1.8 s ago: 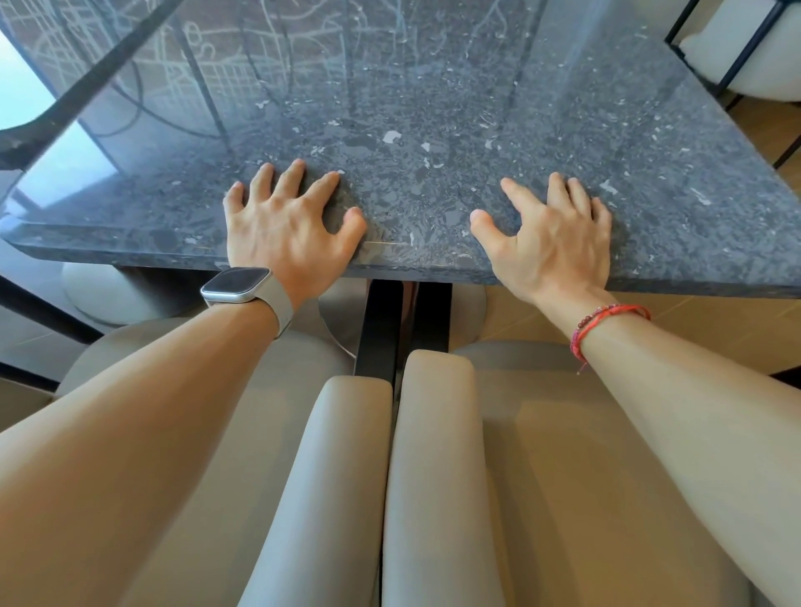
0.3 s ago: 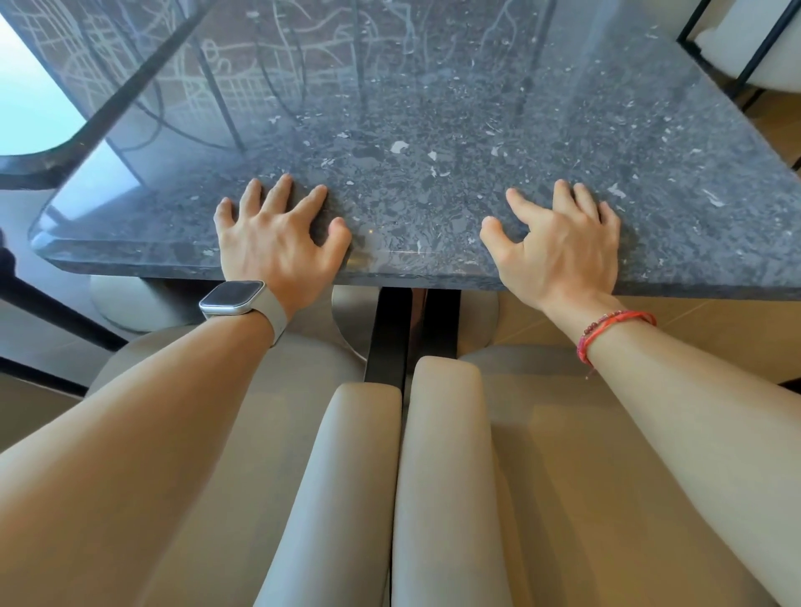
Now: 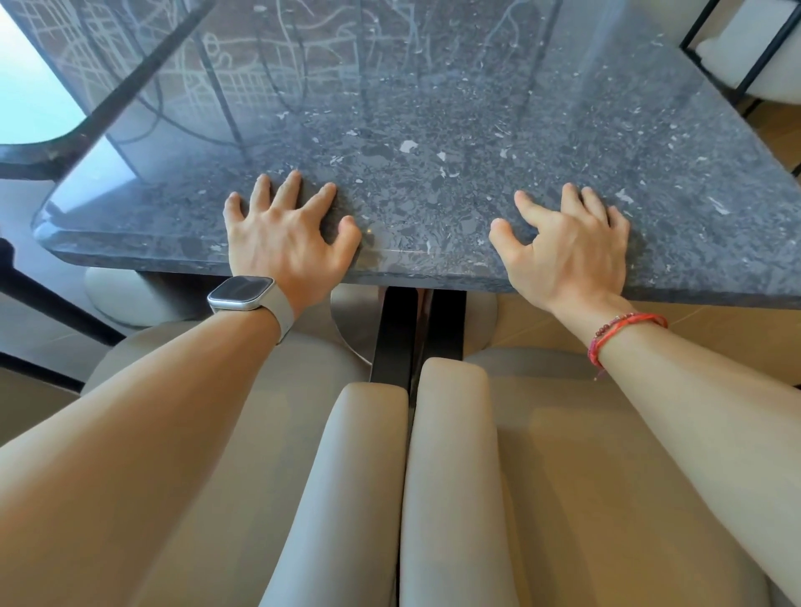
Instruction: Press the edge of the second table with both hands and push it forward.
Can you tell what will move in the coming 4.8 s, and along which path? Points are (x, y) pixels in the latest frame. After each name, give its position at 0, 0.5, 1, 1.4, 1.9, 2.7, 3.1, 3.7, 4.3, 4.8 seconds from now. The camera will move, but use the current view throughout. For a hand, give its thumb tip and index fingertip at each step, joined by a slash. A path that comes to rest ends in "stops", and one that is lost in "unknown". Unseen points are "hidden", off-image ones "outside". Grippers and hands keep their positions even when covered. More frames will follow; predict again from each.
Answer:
gray stone-top pedestal table: (432, 90) (426, 89) (431, 83) (427, 67) (437, 64) (443, 61) (443, 57) (433, 55) stops
left hand: (344, 215)/(329, 188) (344, 211)/(328, 185) (348, 202)/(334, 178) (348, 198)/(334, 178) (347, 194)/(331, 173) (353, 190)/(336, 170) (351, 184)/(334, 162) (353, 176)/(337, 159) (356, 160)/(339, 145) (356, 155)/(340, 141)
right hand: (501, 220)/(520, 195) (499, 217)/(517, 195) (498, 207)/(518, 187) (497, 200)/(513, 185) (493, 197)/(511, 182) (496, 192)/(514, 177) (493, 189)/(511, 174) (493, 180)/(510, 168) (491, 164)/(508, 153) (489, 161)/(507, 150)

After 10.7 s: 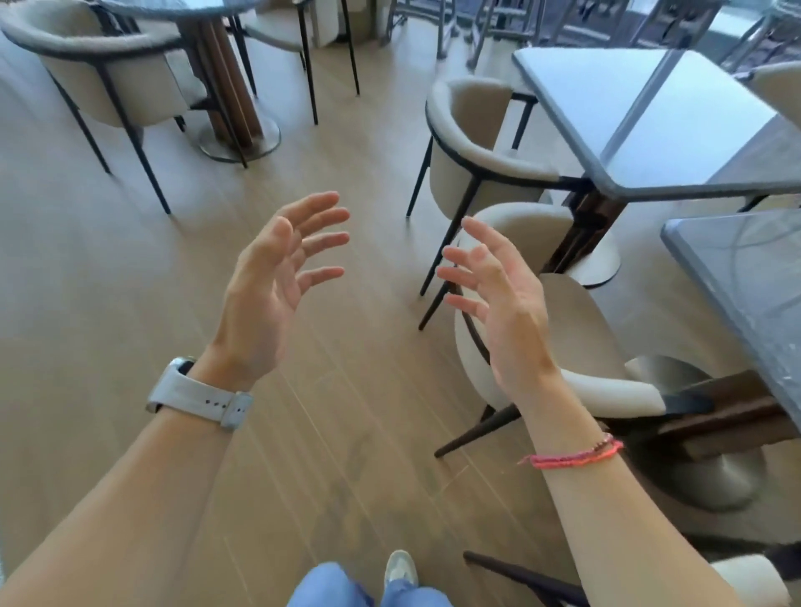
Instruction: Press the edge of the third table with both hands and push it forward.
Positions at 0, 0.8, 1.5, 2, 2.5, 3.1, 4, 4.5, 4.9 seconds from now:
left hand: (304, 212)/(338, 196) outside outside outside outside outside outside outside outside
right hand: (475, 245)/(461, 216) (353, 1)/(360, 6) outside outside outside outside outside outside outside

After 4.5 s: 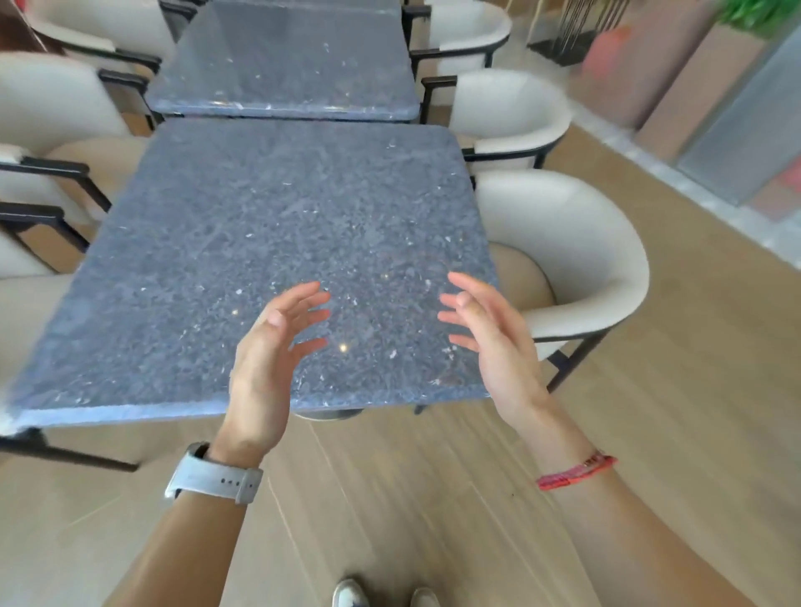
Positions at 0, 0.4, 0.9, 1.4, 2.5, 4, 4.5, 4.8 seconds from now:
gray stone-top pedestal table: (288, 232) (288, 232) (309, 257) (314, 263) (296, 251) (310, 261) (315, 258) (318, 252)
left hand: (292, 309)/(319, 286) (341, 349)/(352, 331) (356, 368)/(341, 340) (356, 371)/(337, 340) (358, 378)/(341, 349) (349, 373)/(337, 348) (352, 372)/(340, 347) (358, 363)/(345, 340)
right hand: (456, 297)/(445, 274) (426, 339)/(426, 324) (406, 368)/(415, 338) (405, 368)/(418, 340) (407, 366)/(420, 341) (407, 365)/(416, 340) (408, 362)/(417, 339) (414, 352)/(422, 330)

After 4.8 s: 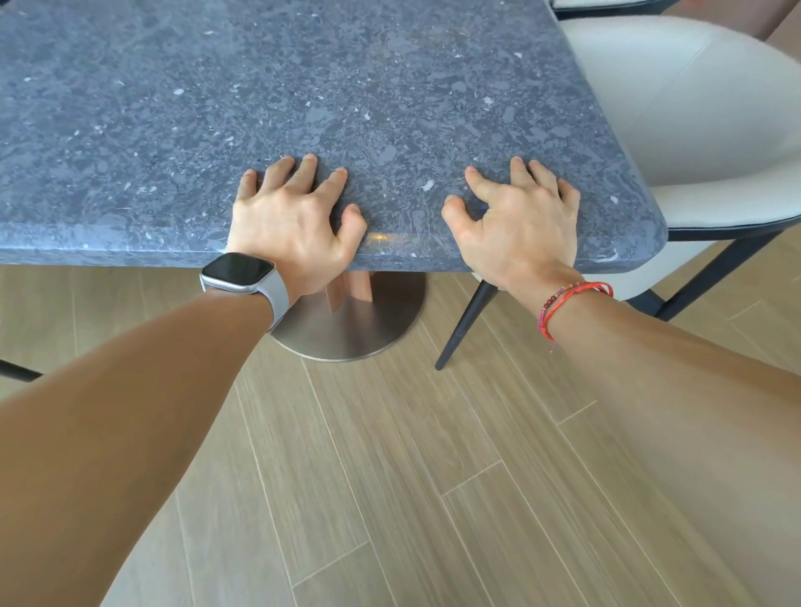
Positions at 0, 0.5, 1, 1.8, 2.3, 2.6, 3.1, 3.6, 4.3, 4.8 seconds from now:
gray stone-top pedestal table: (307, 63) (321, 66) (324, 64) (331, 84) (327, 84) (303, 54) (303, 54) (303, 54) (303, 54) (287, 86)
left hand: (347, 203)/(331, 174) (372, 187)/(352, 165) (389, 178)/(364, 161) (391, 186)/(368, 157) (389, 188)/(365, 162) (381, 146)/(364, 140) unknown
right hand: (454, 196)/(469, 173) (473, 178)/(482, 158) (485, 167)/(491, 148) (487, 171)/(495, 151) (487, 175)/(498, 153) (480, 160)/(498, 137) outside unknown

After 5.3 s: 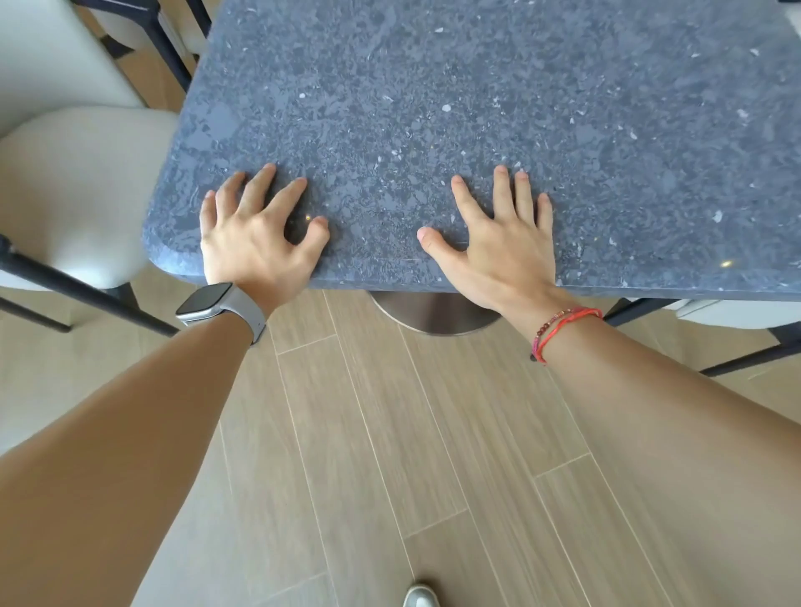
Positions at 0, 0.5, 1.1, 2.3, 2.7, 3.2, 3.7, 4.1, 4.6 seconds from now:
gray stone-top pedestal table: (488, 69) (484, 47) (481, 52) (463, 48) (457, 49) (449, 53) (445, 55) (449, 51) (449, 45)
left hand: (319, 217)/(297, 183) (324, 226)/(301, 192) (320, 225)/(298, 204) (289, 187)/(278, 157) (277, 172)/(270, 144) (271, 168)/(267, 144) (269, 167)/(265, 139) (271, 168)/(258, 138) (277, 173)/(260, 141)
right hand: (425, 228)/(458, 180) (431, 229)/(461, 192) (437, 225)/(457, 193) (403, 197)/(430, 169) (391, 187)/(420, 163) (384, 182)/(413, 160) (382, 182)/(413, 158) (385, 187)/(415, 163) (387, 189)/(418, 166)

